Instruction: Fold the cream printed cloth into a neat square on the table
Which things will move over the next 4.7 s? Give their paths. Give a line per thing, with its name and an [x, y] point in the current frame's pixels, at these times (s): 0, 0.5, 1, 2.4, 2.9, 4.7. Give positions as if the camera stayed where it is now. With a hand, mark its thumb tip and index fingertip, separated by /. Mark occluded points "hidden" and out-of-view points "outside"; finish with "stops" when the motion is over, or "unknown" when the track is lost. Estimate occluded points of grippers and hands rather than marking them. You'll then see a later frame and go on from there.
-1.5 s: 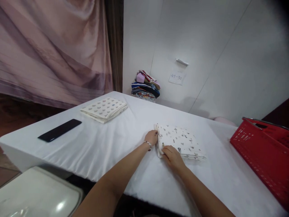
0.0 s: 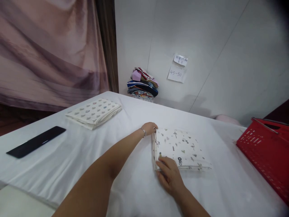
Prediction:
left hand: [155, 130]/[158, 129] [150, 131]/[151, 132] [149, 132]/[151, 133] [151, 159]/[162, 154] [151, 160]/[161, 157] [159, 163]/[159, 156]

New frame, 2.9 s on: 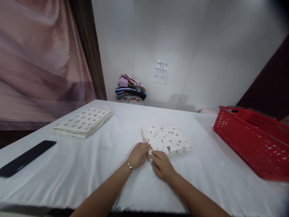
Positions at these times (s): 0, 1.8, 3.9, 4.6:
cream cloth with small mixed prints: [165, 139] [165, 141] [162, 146] [162, 148]
left hand: [145, 154]/[152, 149] [152, 155]/[151, 149] [142, 145]/[136, 142] [142, 149]/[140, 143]

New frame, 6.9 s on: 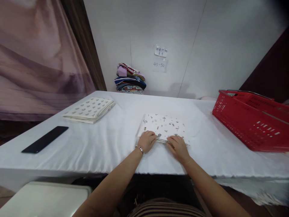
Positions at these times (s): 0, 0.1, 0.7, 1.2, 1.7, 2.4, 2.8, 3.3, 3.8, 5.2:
left hand: [157, 139]/[158, 138] [157, 139]/[158, 138] [157, 139]/[157, 137] [157, 139]/[158, 135] [155, 139]/[157, 137] [158, 140]/[160, 140] [158, 140]/[158, 141] [162, 135]/[163, 132] stops
right hand: [168, 143]/[167, 139] [168, 143]/[167, 139] [170, 140]/[167, 139] [168, 141]/[166, 137] [169, 141]/[166, 139] [164, 141]/[162, 139] [166, 143]/[161, 139] [166, 145]/[162, 139] [192, 142]/[189, 141] [185, 138]/[187, 140]

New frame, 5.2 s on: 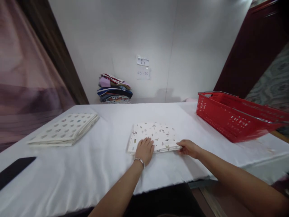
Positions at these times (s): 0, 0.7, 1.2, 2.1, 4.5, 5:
cream cloth with small mixed prints: [154, 136] [160, 137] stops
left hand: [153, 146]/[154, 142] [150, 146]/[150, 146] [154, 139]/[150, 133] [149, 131]/[144, 126] [143, 127]/[139, 131] [140, 128]/[139, 132]
right hand: [176, 143]/[178, 144] [182, 142]/[181, 135] [167, 141]/[166, 134] unknown

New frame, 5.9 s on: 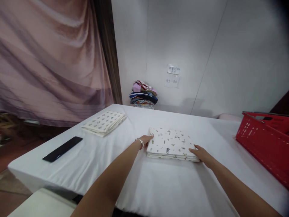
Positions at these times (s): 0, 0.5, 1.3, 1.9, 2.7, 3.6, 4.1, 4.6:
left hand: [155, 137]/[153, 141] [157, 142]/[155, 147] [157, 160]/[152, 153] [157, 160]/[152, 152] [160, 163]/[153, 153] [161, 161]/[155, 154] [161, 161]/[156, 156] [158, 162]/[152, 150]
right hand: [190, 147]/[193, 145] [182, 152]/[179, 146] [158, 160]/[157, 158] [160, 161]/[157, 161] [162, 162]/[160, 163] [162, 155]/[162, 156] [163, 154]/[162, 155] [161, 159]/[160, 161]

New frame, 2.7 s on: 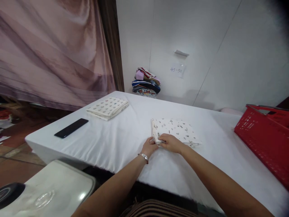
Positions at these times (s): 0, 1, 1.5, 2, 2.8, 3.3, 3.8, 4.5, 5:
left hand: [160, 146]/[154, 137] [161, 144]/[156, 138] [161, 144]/[156, 139] [158, 145]/[153, 135] [158, 142]/[153, 137] [157, 141]/[152, 135] [147, 136]/[142, 129] stops
right hand: [162, 144]/[160, 145] [163, 139]/[163, 139] [163, 138]/[163, 139] [162, 142]/[160, 143] [164, 148]/[160, 146] [200, 138]/[198, 141] [187, 141]/[189, 141] [191, 154]/[195, 143] [195, 154]/[195, 143]

